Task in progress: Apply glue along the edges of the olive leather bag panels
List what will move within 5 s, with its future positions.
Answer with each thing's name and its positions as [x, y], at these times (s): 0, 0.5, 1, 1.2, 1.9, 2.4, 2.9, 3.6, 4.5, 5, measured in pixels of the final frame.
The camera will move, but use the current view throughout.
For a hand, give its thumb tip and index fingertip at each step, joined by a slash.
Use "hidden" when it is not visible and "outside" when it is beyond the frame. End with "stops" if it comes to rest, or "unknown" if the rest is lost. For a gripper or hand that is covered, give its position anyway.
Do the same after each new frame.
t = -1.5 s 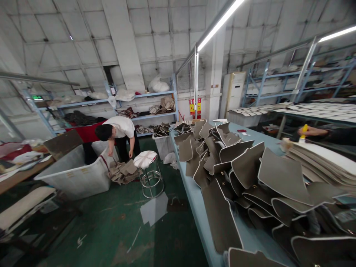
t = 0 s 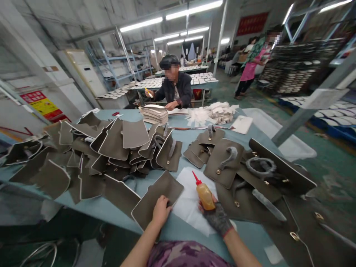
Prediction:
glue bottle with red nozzle: [205, 195] [209, 196] [207, 194] [206, 194] [200, 187] [201, 189] [201, 200] [205, 214] [211, 223] [215, 200]
olive leather bag panel with handle: [157, 200] [158, 198] [168, 203] stops
left hand: [169, 207]/[170, 203] [171, 195]/[174, 193] [178, 195]/[183, 189] [178, 195]/[183, 187] [177, 195]/[182, 188] [178, 195]/[183, 189] [178, 195]/[183, 189] [178, 197]/[183, 190] [180, 197]/[184, 190] [178, 204]/[185, 199]

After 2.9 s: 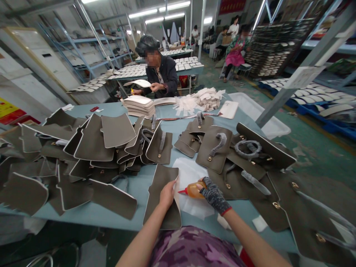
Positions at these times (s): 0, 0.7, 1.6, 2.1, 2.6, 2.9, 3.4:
glue bottle with red nozzle: [195, 191] [200, 204] [206, 212] [208, 188] [205, 192] stops
olive leather bag panel with handle: [162, 197] [163, 196] [163, 197] [164, 196] [165, 196] [167, 199] [180, 195]
left hand: [172, 189]/[176, 182] [172, 191]/[176, 182] [174, 190]/[177, 183] [173, 198]/[179, 191] [173, 197]/[177, 187] [161, 192]/[154, 178] [181, 194]/[184, 186]
right hand: [199, 185]/[199, 183] [203, 195]/[204, 194] [209, 201]/[210, 202] [215, 190]/[209, 191] [211, 192]/[205, 192] stops

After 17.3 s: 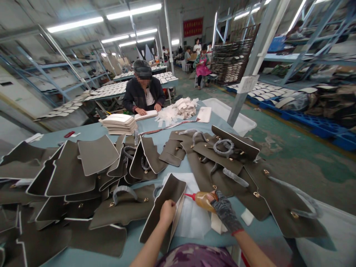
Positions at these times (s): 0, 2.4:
glue bottle with red nozzle: [205, 201] [198, 236]
right hand: [209, 194]/[211, 195] [201, 222]/[204, 222]

